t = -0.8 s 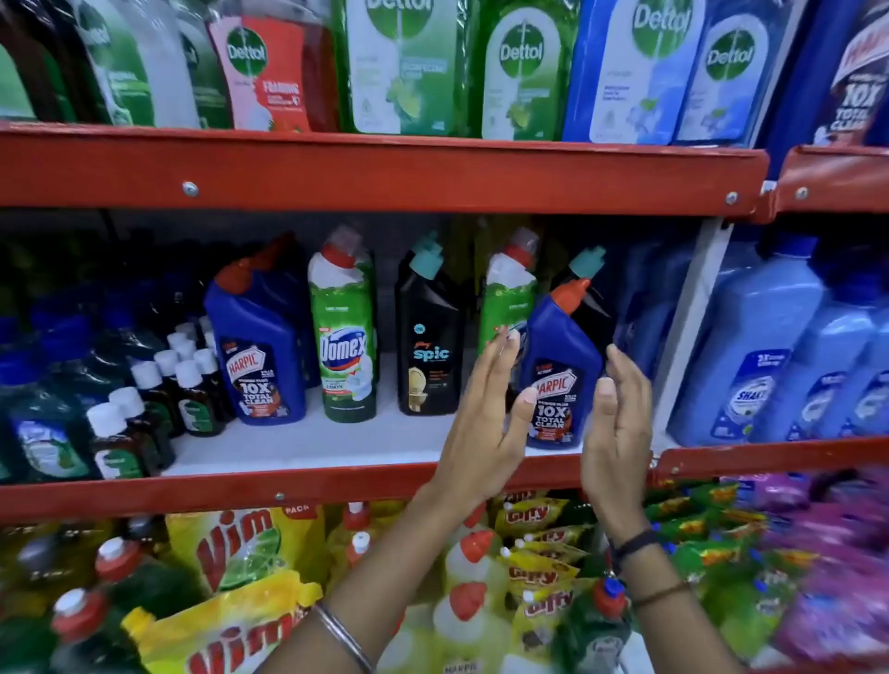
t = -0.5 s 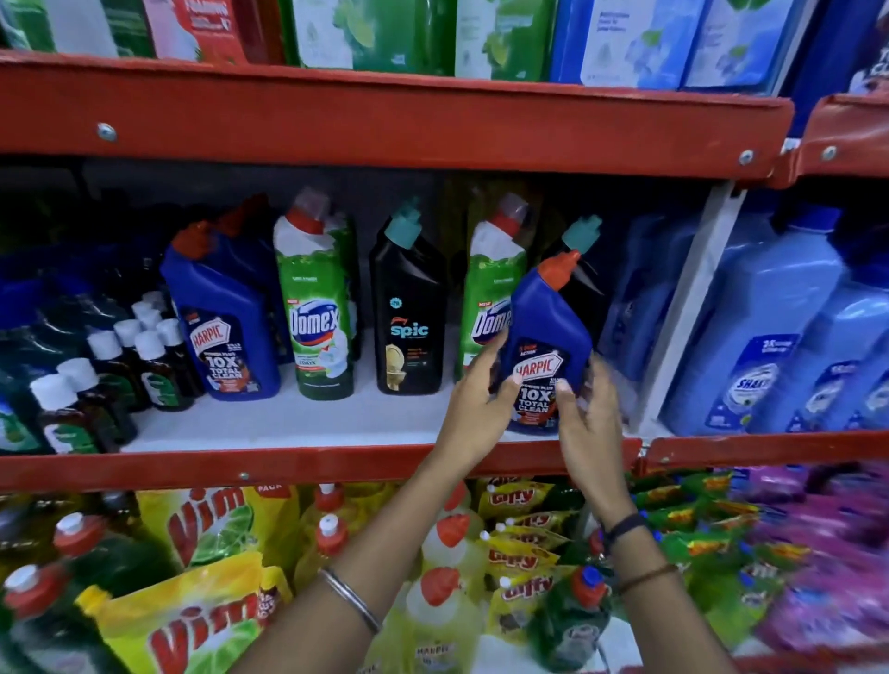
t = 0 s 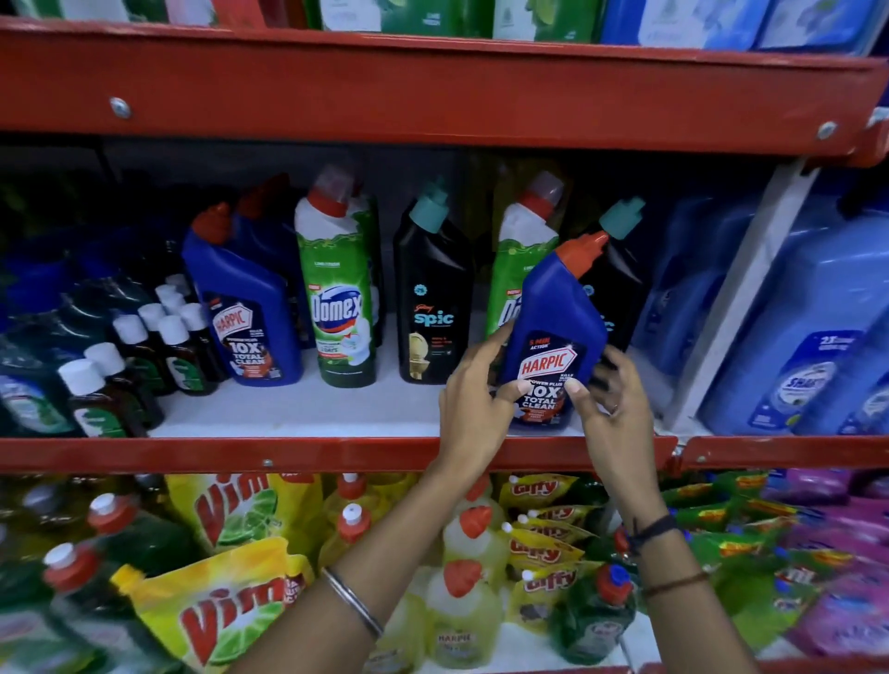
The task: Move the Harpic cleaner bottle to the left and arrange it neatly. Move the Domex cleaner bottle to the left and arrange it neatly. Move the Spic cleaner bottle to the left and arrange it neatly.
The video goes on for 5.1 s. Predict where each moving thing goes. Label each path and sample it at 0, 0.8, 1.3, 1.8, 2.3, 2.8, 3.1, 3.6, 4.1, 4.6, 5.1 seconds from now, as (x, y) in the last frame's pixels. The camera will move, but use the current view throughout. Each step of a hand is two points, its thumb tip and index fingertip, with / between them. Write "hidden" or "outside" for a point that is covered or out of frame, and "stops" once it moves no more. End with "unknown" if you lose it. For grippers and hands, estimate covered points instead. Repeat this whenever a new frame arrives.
blue Harpic cleaner bottle: (551, 341) (256, 322) (219, 336) stops
green and white Domex cleaner bottle: (517, 278) (517, 278) (517, 278) (517, 278) (525, 281) (502, 283) (411, 288) (330, 309) stops
black Spic cleaner bottle: (614, 292) (614, 292) (614, 292) (614, 292) (614, 292) (614, 292) (614, 292) (614, 292) (614, 292) (614, 292) (589, 306)
left hand: (519, 385)/(509, 322) (234, 375)/(201, 311) (199, 394)/(168, 322) (360, 359)/(352, 315) (509, 357)/(486, 299) (473, 341)/(452, 283) (388, 347)/(362, 291) (314, 367)/(289, 314) (333, 367)/(303, 314) (549, 339)/(535, 295) (555, 353)/(554, 324)
right hand: (569, 379)/(589, 343) (282, 367)/(303, 328) (234, 374)/(270, 338) (463, 340)/(461, 326) (539, 333)/(545, 302) (507, 326)/(526, 295) (421, 331)/(443, 305) (342, 350)/(367, 325) (366, 357)/(382, 334) (591, 337)/(646, 310) (589, 342)/(622, 310)

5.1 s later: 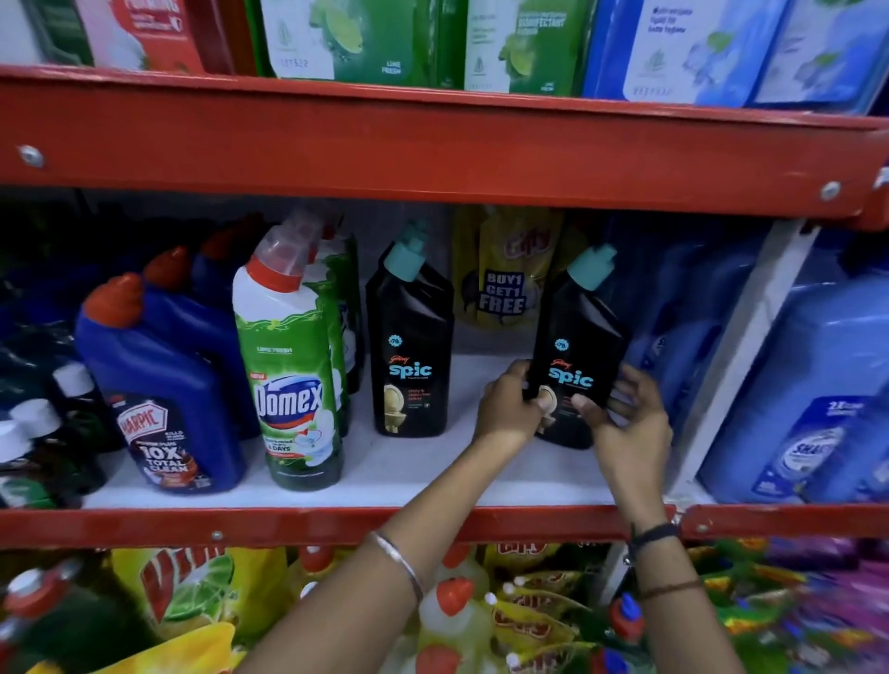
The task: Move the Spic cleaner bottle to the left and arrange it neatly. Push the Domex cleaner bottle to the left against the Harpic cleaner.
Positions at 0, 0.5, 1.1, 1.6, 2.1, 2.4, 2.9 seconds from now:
black Spic cleaner bottle: (576, 356) (460, 356) (410, 379) (409, 382) (400, 385) stops
left hand: (541, 406)/(540, 374) (424, 427)/(412, 371) (375, 446)/(363, 387) unknown
right hand: (577, 397)/(612, 362) (460, 412)/(496, 371) (414, 429)/(439, 391) (473, 411)/(446, 388) (435, 455)/(418, 412) (313, 438)/(323, 393) (286, 438)/(308, 385)

